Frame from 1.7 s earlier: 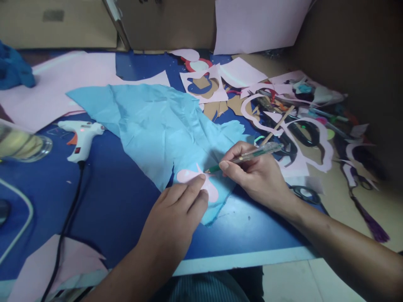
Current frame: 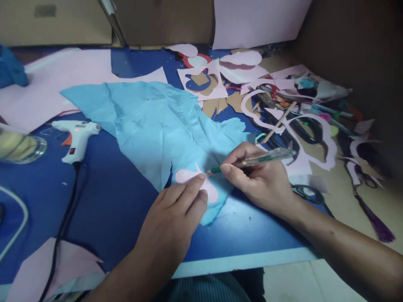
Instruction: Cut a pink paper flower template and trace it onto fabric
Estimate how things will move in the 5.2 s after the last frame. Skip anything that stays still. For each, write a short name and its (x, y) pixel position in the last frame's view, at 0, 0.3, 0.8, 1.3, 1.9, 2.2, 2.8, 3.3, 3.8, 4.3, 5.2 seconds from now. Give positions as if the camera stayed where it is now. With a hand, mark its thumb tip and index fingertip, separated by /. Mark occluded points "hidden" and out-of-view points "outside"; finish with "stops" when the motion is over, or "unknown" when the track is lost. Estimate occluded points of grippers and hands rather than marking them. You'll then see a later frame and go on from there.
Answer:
clear pen with green grip: (249, 163) (249, 164) (249, 162) (250, 163) (255, 163) (256, 162) (262, 162) (261, 162) (256, 168) stops
right hand: (220, 165)/(227, 174) (221, 166)/(226, 175) (222, 165)/(228, 173) (224, 165)/(230, 173) (226, 164)/(232, 172) (227, 164)/(234, 172) (229, 164)/(237, 172) (231, 165)/(239, 172) (226, 169)/(233, 179) stops

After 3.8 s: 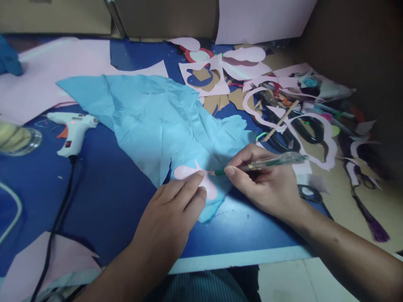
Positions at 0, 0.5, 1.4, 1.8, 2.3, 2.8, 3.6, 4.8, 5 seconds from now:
clear pen with green grip: (256, 165) (254, 166) (257, 165) (264, 161) (259, 163) (262, 161) (265, 160) (255, 167) (256, 166)
right hand: (226, 166)/(233, 176) (224, 167)/(231, 178) (227, 166)/(232, 175) (230, 163)/(237, 173) (229, 164)/(236, 173) (229, 163)/(237, 172) (230, 161)/(239, 171) (224, 169)/(231, 177) (225, 168)/(232, 176)

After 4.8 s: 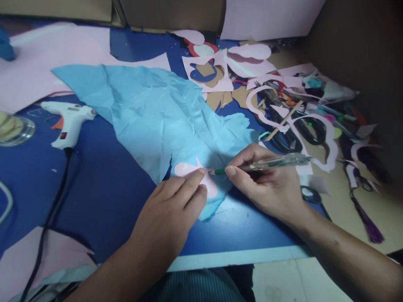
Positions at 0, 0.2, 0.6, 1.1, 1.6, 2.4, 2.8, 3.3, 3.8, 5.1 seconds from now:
clear pen with green grip: (259, 165) (260, 164) (260, 166) (306, 176) (277, 209) (267, 201) (268, 203) (273, 209) (273, 209) (279, 219)
right hand: (226, 167)/(233, 175) (227, 165)/(234, 174) (228, 167)/(235, 177) (244, 172)/(250, 178) (234, 194)/(236, 194) (231, 189)/(235, 191) (233, 191)/(235, 192) (234, 194)/(237, 195) (236, 194)/(239, 197) (238, 201)/(241, 202)

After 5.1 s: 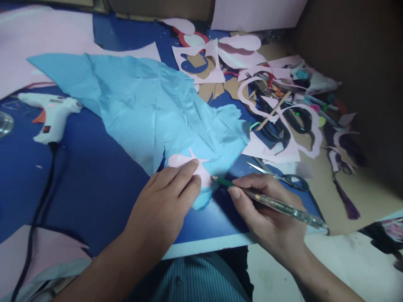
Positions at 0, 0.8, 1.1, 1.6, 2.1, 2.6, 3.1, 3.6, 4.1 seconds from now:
left hand: (183, 189)/(198, 180) (184, 189)/(198, 181) (184, 189)/(198, 181) (183, 190)/(199, 181) (183, 189)/(198, 182) (197, 189)/(199, 183) stops
right hand: (230, 188)/(233, 188) (235, 191)/(238, 193) (232, 190)/(236, 191) (233, 189)/(236, 191) (235, 188)/(239, 190) (236, 189)/(240, 192) (231, 196)/(234, 199) (231, 194)/(235, 197) (233, 190)/(236, 194)

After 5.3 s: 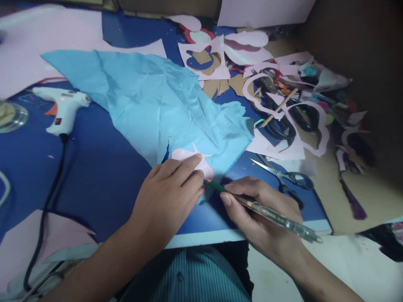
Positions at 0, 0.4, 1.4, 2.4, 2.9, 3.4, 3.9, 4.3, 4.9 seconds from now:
clear pen with green grip: (263, 211) (257, 208) (265, 210) (274, 211) (273, 208) (274, 208) (270, 211) (274, 205) (275, 205)
right hand: (223, 196)/(226, 195) (222, 194)/(222, 193) (226, 194)/(230, 196) (231, 193)/(236, 195) (231, 191)/(235, 193) (232, 191)/(235, 191) (229, 193)/(233, 197) (233, 189)/(236, 190) (233, 189)/(236, 190)

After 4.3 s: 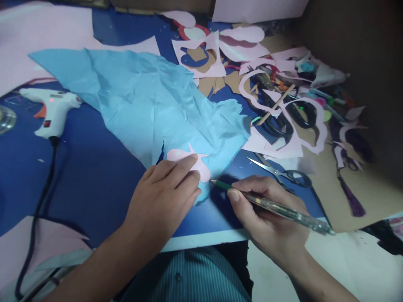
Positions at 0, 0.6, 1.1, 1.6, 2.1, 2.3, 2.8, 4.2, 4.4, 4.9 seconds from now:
clear pen with green grip: (271, 206) (272, 206) (273, 206) (272, 202) (271, 190) (269, 187) (268, 191) (266, 190) (268, 194) (271, 205)
right hand: (230, 190)/(233, 191) (230, 190)/(233, 191) (231, 190)/(234, 192) (232, 186)/(235, 189) (230, 178)/(233, 180) (229, 176)/(232, 178) (230, 177)/(233, 180) (229, 178)/(231, 181) (230, 181)/(232, 183) (230, 190)/(233, 191)

